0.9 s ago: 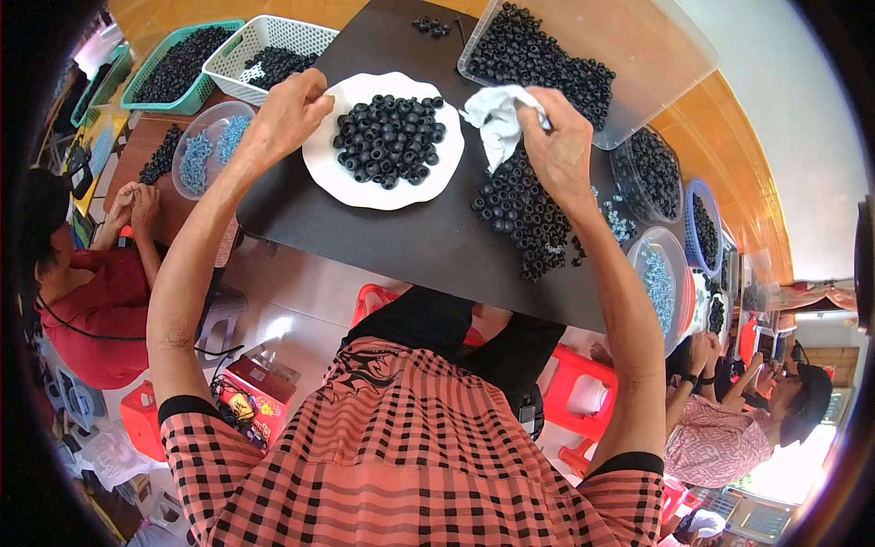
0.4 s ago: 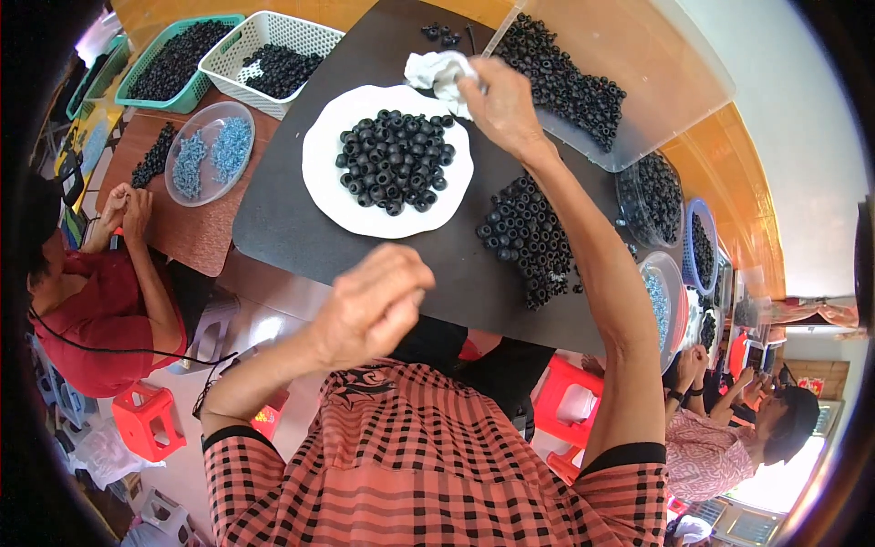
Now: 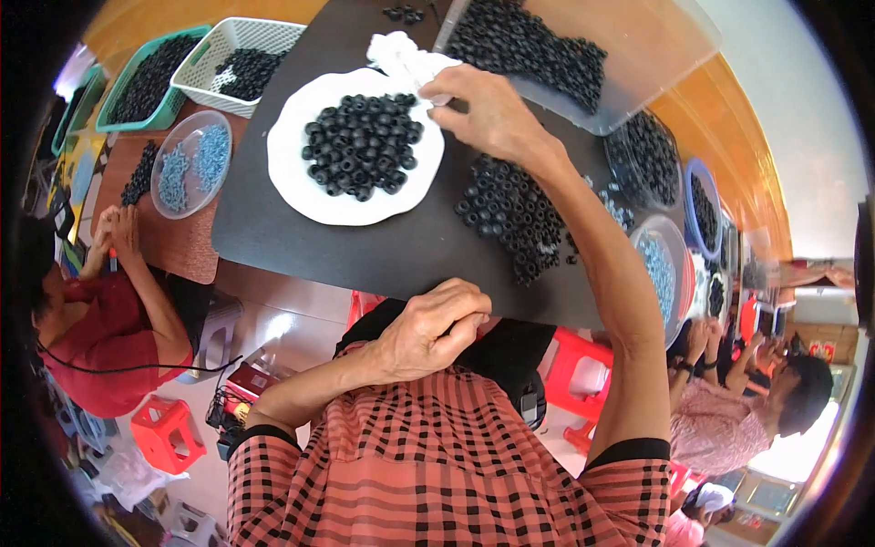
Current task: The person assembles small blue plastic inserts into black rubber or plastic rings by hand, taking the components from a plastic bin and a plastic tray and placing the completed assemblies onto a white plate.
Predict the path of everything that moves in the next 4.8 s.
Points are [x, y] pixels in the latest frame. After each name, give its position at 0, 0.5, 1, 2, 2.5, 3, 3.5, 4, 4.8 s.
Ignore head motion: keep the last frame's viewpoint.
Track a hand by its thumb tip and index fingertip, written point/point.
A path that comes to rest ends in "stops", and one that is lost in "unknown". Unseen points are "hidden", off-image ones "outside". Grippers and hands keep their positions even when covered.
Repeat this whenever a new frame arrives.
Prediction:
left hand: [473, 317]/[484, 311] [486, 274]/[496, 268] [510, 166]/[515, 152] [392, 90]/[380, 85] [431, 97]/[425, 87] [523, 289]/[530, 294] [523, 278]/[526, 280] [526, 281]/[529, 282] [538, 367]/[542, 368]
right hand: [433, 111]/[424, 85] [546, 207]/[538, 195] [555, 264]/[547, 256] [550, 268]/[546, 258] [550, 267]/[545, 257] [573, 266]/[559, 256] [573, 265]/[569, 256] [552, 253]/[551, 240] [595, 260]/[596, 255]

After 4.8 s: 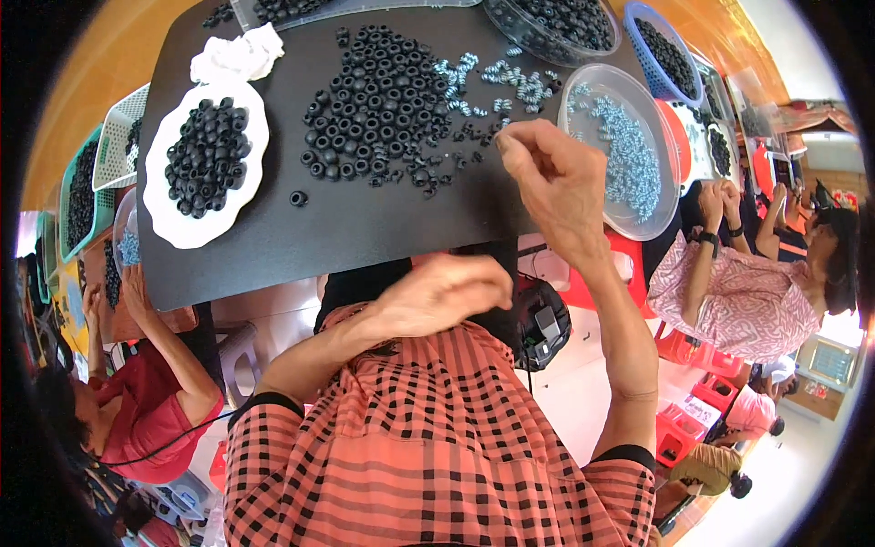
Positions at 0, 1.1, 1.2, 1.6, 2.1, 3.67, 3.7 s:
small black ring: hidden hidden hidden hidden [448, 110] [486, 194] [485, 193]
left hand: [493, 299]/[502, 297] [466, 232]/[470, 238] [465, 232]/[469, 237] [463, 231]/[468, 237] [461, 234]/[470, 239] [475, 201]/[482, 179] [475, 200]/[482, 179]
right hand: [506, 148]/[509, 141] [509, 157]/[506, 138] [504, 158]/[500, 137] [491, 165]/[492, 145] [454, 117]/[442, 99] [486, 209]/[492, 186] [485, 209]/[492, 186]

